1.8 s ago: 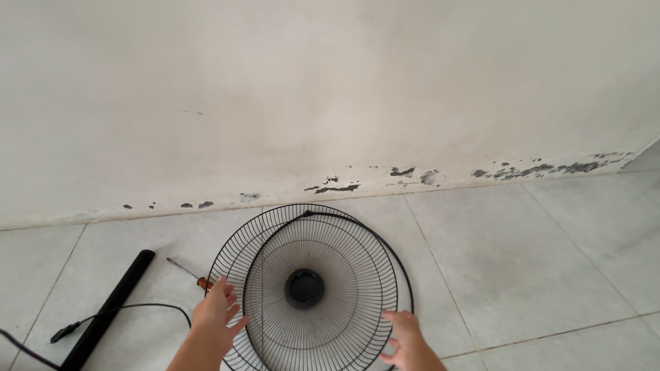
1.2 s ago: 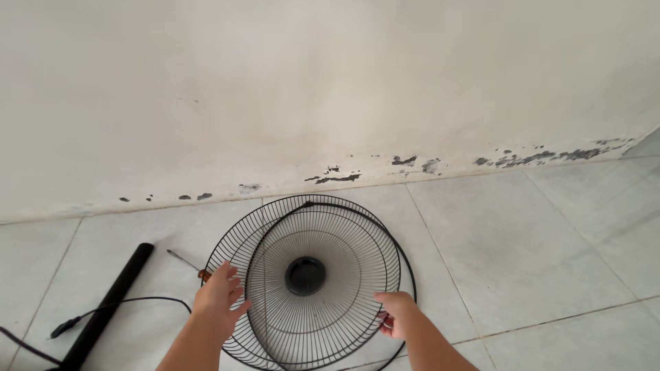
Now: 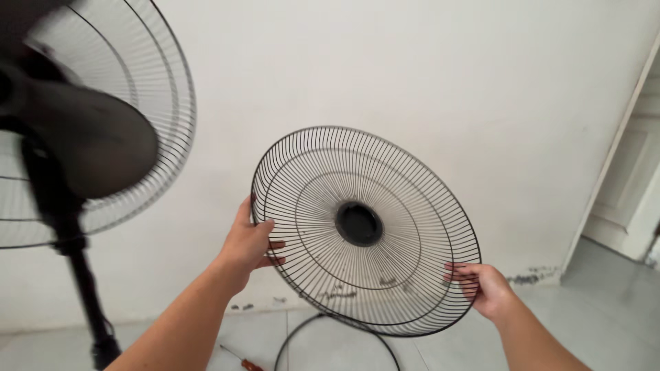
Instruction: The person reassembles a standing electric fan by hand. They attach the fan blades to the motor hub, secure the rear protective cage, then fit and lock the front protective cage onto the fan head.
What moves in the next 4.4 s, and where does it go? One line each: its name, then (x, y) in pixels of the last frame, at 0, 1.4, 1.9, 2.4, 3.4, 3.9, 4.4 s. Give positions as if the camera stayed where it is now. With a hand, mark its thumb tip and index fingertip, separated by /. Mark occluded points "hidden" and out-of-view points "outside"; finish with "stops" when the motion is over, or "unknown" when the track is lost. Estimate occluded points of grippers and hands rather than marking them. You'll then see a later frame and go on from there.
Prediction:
black wire front fan cage with logo cap: (359, 225) (335, 337) outside (269, 328) (336, 303) (326, 317) (316, 326)
thin black cage locking ring: (337, 360) (337, 360) (337, 360) (337, 360) (337, 360) (337, 360) outside
left hand: (273, 221)/(257, 199) (199, 99)/(226, 150) (219, 117)/(197, 162) (175, 162)/(170, 208) (289, 255)/(292, 270) (290, 268)/(290, 280) (278, 262)/(274, 275)
right hand: (461, 269)/(447, 266) (412, 88)/(409, 118) (343, 118)/(339, 125) (374, 202)/(372, 205) (382, 345)/(385, 342) outside/(391, 364) outside

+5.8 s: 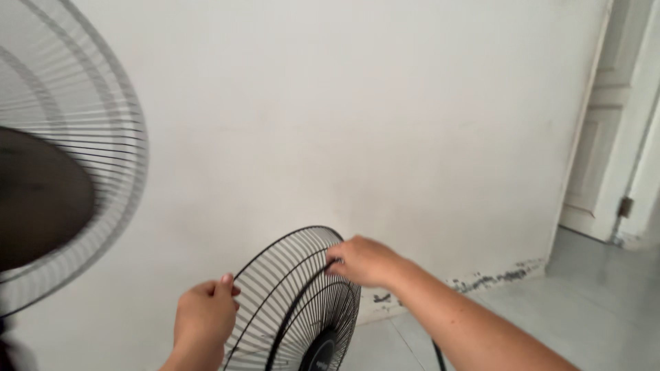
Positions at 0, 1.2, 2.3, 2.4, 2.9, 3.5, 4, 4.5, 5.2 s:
black wire front fan cage with logo cap: (320, 353) outside outside outside outside outside outside outside outside
thin black cage locking ring: (356, 340) outside outside outside outside outside outside outside outside
left hand: (228, 278)/(238, 297) outside outside outside outside unknown
right hand: (326, 273)/(330, 272) outside outside outside outside outside/(98, 113) outside/(239, 88) (183, 92)/(233, 133) (269, 127)/(265, 160)

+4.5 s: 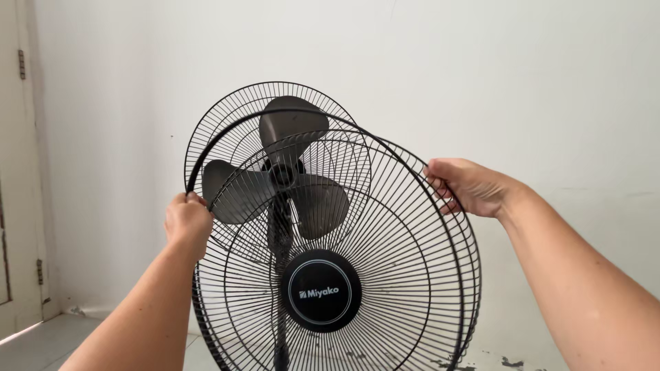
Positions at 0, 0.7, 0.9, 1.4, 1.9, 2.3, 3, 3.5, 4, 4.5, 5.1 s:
black wire front fan cage with logo cap: (320, 291) (332, 287) (339, 284) (332, 265) (330, 243) (332, 242) (339, 236) (346, 237) (325, 218) (318, 225) (348, 298)
thin black cage locking ring: (328, 258) (330, 247) (335, 238) (333, 233) (337, 229) (337, 234) (334, 243) (341, 234) (329, 226) (327, 208) (374, 251)
left hand: (191, 194)/(203, 208) (217, 178)/(227, 185) (223, 177)/(233, 175) (197, 165)/(208, 159) (183, 208)/(201, 213) (184, 233)/(200, 235) (181, 215)/(190, 213) (183, 210)/(193, 194) (165, 215)/(178, 205) (171, 228)/(181, 215) (229, 307)/(240, 294)
right hand: (423, 164)/(429, 179) (437, 178)/(433, 193) (447, 174)/(442, 190) (454, 151)/(453, 167) (460, 153)/(460, 167) (458, 161)/(453, 174) (457, 162)/(441, 168) (472, 169)/(461, 179) (469, 160)/(449, 156) (474, 165)/(466, 172) (432, 153)/(433, 165)

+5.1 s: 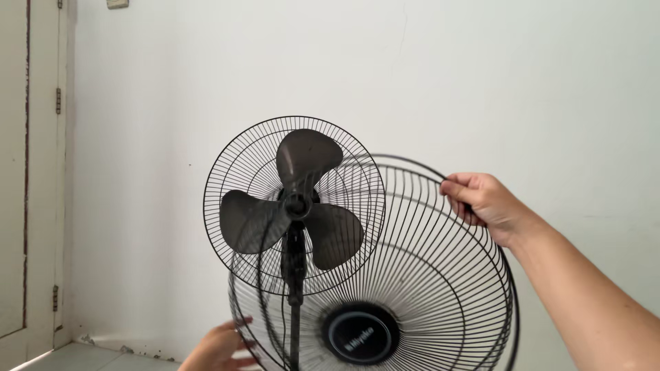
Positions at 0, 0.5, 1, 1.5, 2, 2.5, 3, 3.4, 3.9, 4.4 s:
black wire front fan cage with logo cap: (361, 333) (397, 356) (368, 336) (360, 342) (342, 363) outside (350, 349) (319, 335) (299, 328) (293, 342)
thin black cage locking ring: (387, 283) (379, 292) (357, 301) (351, 320) (346, 338) (364, 348) (331, 275) (285, 260) (311, 281) (315, 302)
left hand: (238, 340)/(250, 325) (242, 322)/(289, 367) (241, 334)/(258, 340) (239, 348)/(245, 345) (218, 353)/(219, 347) (212, 351)/(226, 339) (205, 319)/(239, 339) (192, 322)/(231, 335) (168, 322)/(209, 328) (170, 329)/(209, 327)
right hand: (443, 184)/(445, 196) (408, 228)/(405, 230) (424, 279)/(405, 276) (460, 332)/(433, 335) (424, 318)/(419, 319) (479, 326)/(461, 310) (471, 250)/(457, 260) (430, 188)/(430, 213) (359, 160)/(389, 184) (335, 190)/(333, 198)

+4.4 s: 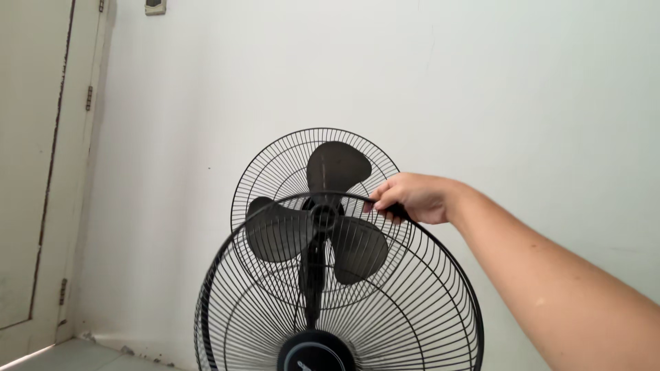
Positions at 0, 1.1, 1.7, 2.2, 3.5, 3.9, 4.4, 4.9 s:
black wire front fan cage with logo cap: (317, 358) (347, 268) (350, 333) (317, 370) (363, 364) outside (381, 359) (370, 339)
thin black cage locking ring: (340, 317) (341, 246) (327, 283) (326, 311) (352, 295) (355, 283) (358, 282) (362, 266)
left hand: (188, 333)/(225, 334) (196, 219)/(210, 245) (297, 157)/(276, 185) (351, 198)/(318, 221) (270, 235)/(253, 250) (262, 217)/(243, 241) (241, 196)/(236, 249) (298, 176)/(264, 213)
right hand: (373, 204)/(369, 212) (473, 208)/(468, 226) (455, 207)/(430, 236) (388, 224)/(407, 238) (434, 199)/(436, 215) (444, 201)/(446, 216) (463, 195)/(462, 208) (462, 189)/(466, 222)

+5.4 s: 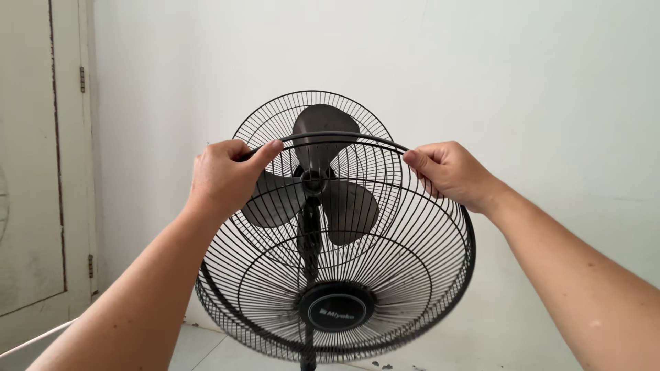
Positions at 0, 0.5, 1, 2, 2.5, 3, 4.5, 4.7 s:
black wire front fan cage with logo cap: (336, 307) (352, 308) (371, 302) (372, 194) (371, 168) (377, 166) (348, 136) (332, 130)
thin black cage locking ring: (336, 242) (347, 248) (365, 255) (382, 206) (378, 226) (378, 209) (344, 201) (339, 203)
left hand: (280, 145)/(247, 182) (232, 175)/(228, 207) (220, 223)/(233, 238) (235, 237)/(247, 240) (250, 246)/(259, 249) (238, 222)/(251, 217) (212, 191)/(222, 188) (204, 207)/(216, 201)
right hand: (406, 151)/(430, 178) (411, 141)/(425, 169) (447, 137)/(462, 167) (514, 133)/(519, 163) (518, 156)/(517, 182) (526, 160)/(522, 187) (490, 171)/(478, 171) (486, 161)/(469, 155)

